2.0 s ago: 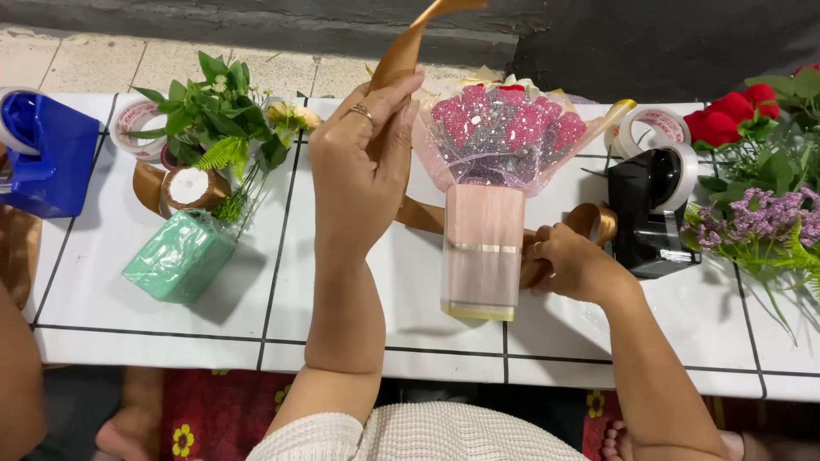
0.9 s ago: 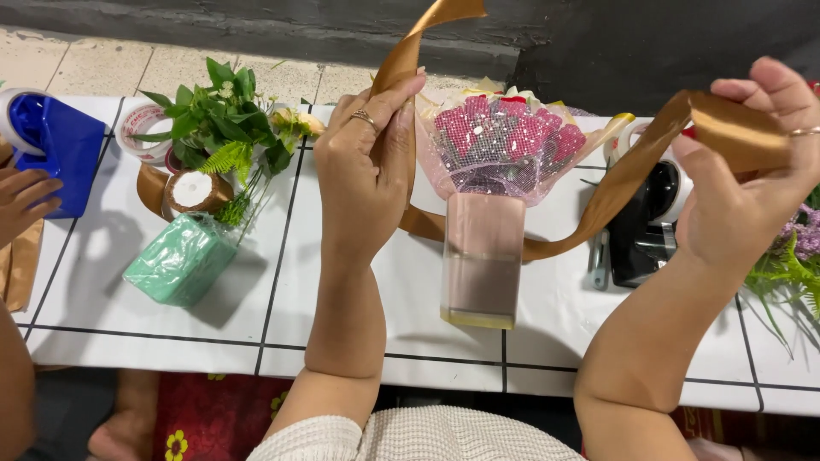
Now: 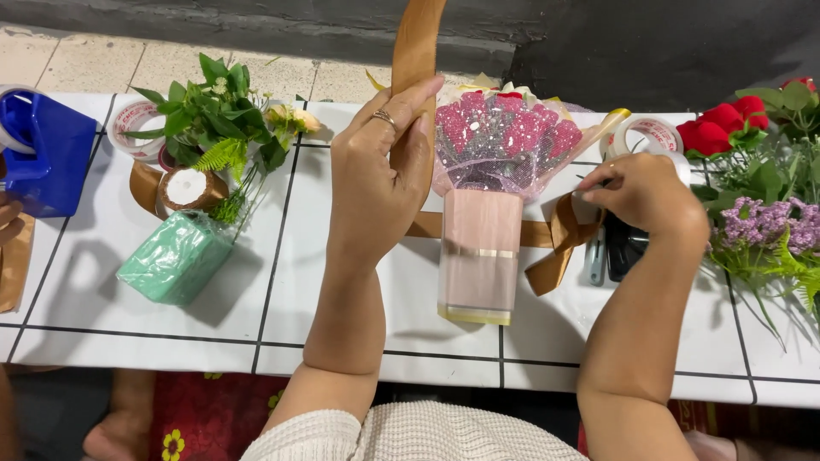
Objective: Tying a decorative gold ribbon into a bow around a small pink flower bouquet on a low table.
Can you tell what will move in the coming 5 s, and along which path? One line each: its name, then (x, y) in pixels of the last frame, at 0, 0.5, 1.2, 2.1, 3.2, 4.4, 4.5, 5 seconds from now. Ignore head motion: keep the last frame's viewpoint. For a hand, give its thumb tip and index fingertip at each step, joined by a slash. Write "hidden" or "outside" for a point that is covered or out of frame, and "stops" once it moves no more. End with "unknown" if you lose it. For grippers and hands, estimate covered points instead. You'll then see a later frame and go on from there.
gold satin ribbon: (533, 234) (535, 234) (513, 120) (519, 133) (549, 225) (535, 189) (535, 195) (529, 223)
left hand: (428, 123)/(439, 83) (431, 126)/(445, 91) (508, 156)/(491, 203) (507, 140)/(515, 165) (484, 133)/(492, 104) (517, 166)/(514, 158) (524, 181)/(527, 161) (517, 196)/(526, 176)
right hand: (595, 201)/(587, 190) (590, 202)/(568, 197) (555, 142)/(575, 146) (540, 176)/(538, 158) (673, 121)/(685, 125) (556, 164)/(574, 178) (552, 168)/(571, 176) (540, 168)/(558, 162)

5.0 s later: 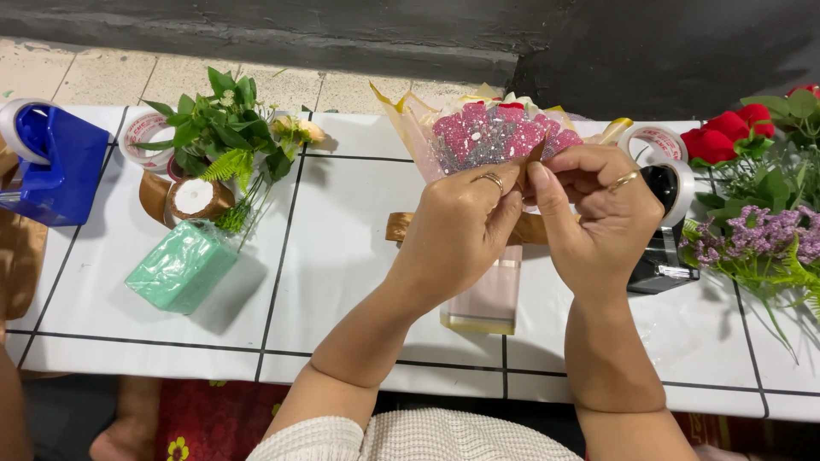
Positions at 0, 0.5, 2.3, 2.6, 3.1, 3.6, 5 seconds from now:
gold satin ribbon: (529, 227) (539, 227) (560, 188) (537, 173) (537, 179) (538, 176) (517, 182)
pink wrapped flower bouquet: (495, 151) (495, 151) (495, 151) (495, 151) (495, 151) (487, 196) (488, 195)
left hand: (517, 200)/(525, 180) (520, 202)/(530, 191) (514, 217)/(514, 212) (509, 198)/(510, 192) (514, 196)/(519, 191) (497, 216)/(503, 190) (492, 196)/(497, 207)
right hand: (539, 172)/(557, 166) (549, 173)/(556, 146) (798, 111)/(800, 77) (584, 217)/(594, 185) (502, 214)/(508, 199) (513, 192)/(513, 192) (507, 208)/(516, 209)

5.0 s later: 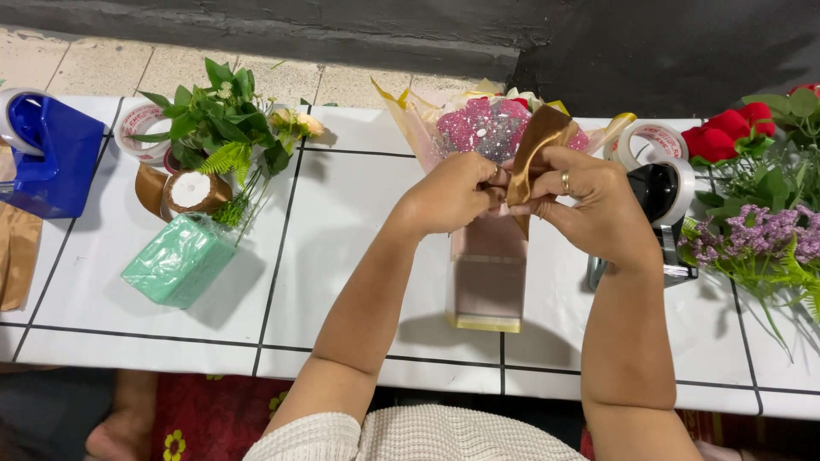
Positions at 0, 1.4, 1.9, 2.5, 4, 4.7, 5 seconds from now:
gold satin ribbon: (523, 179) (520, 211) (513, 196) (528, 197) (497, 206) (494, 208) (487, 209)
left hand: (497, 193)/(501, 204) (518, 197)/(519, 198) (496, 207)/(511, 187) (508, 212)/(512, 195) (473, 224)/(443, 215) (465, 215)/(447, 216) (466, 205)/(457, 213)
right hand: (512, 205)/(522, 207) (532, 345)/(519, 303) (543, 203)/(539, 211) (526, 213)/(516, 198) (561, 209)/(551, 199) (563, 203)/(572, 193) (528, 219)/(539, 224)

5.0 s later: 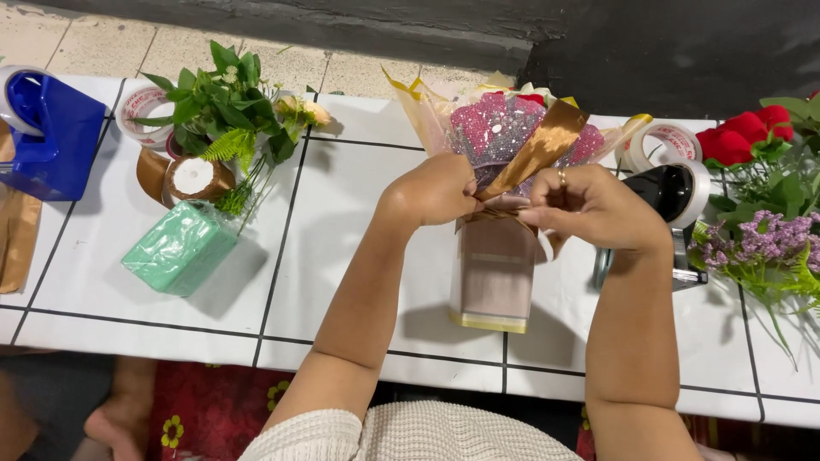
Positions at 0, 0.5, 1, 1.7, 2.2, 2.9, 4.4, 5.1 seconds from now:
gold satin ribbon: (493, 205) (489, 199) (478, 211) (500, 204) (496, 204) (492, 208) (495, 210) (510, 202)
left hand: (471, 201)/(462, 208) (470, 197)/(449, 207) (428, 150)/(406, 188) (481, 209)/(480, 204) (477, 207)/(480, 196) (477, 222)/(469, 203) (467, 207)/(458, 226) (515, 212)/(518, 192)
right hand: (535, 216)/(546, 222) (527, 205)/(535, 211) (518, 214)/(532, 217) (518, 213)/(530, 214) (522, 216)/(532, 213) (524, 215)/(532, 215) (537, 211)/(540, 212) (539, 205)/(541, 225)

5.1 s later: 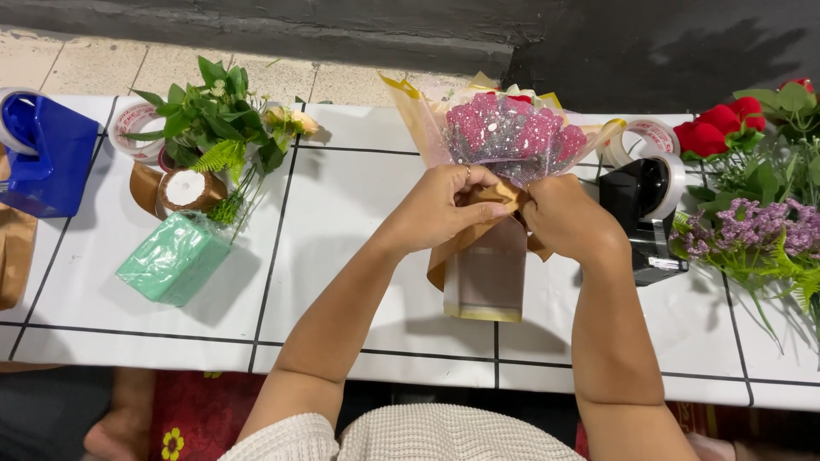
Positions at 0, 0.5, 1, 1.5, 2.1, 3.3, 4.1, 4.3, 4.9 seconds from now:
right hand: (527, 203)/(530, 223) (526, 180)/(533, 215) (527, 207)/(530, 209) (568, 221)/(567, 216) (563, 194)/(560, 200) (548, 196)/(540, 185) (542, 220)/(553, 204) (538, 229)/(554, 217) (529, 228)/(542, 215)

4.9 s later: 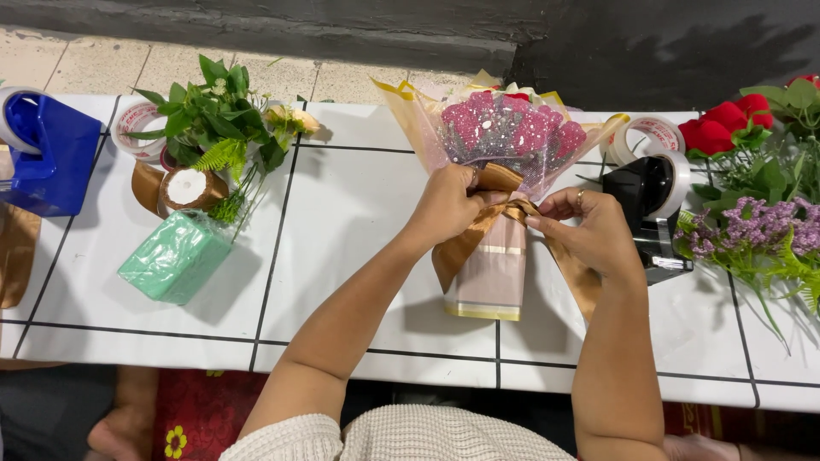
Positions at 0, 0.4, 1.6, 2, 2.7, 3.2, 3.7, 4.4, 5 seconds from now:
left hand: (505, 201)/(500, 193) (507, 203)/(500, 195) (506, 202)/(496, 196) (506, 203)/(493, 199) (501, 202)/(497, 193) (505, 204)/(495, 196) (504, 201)/(494, 198) (504, 200)/(480, 209) (505, 201)/(479, 209)
right hand: (529, 228)/(543, 215) (517, 211)/(522, 206) (560, 201)/(559, 196) (534, 217)/(534, 204) (529, 250)/(541, 239) (541, 225)/(548, 228) (534, 208)/(530, 198) (524, 196)/(524, 183) (526, 198)/(527, 188)

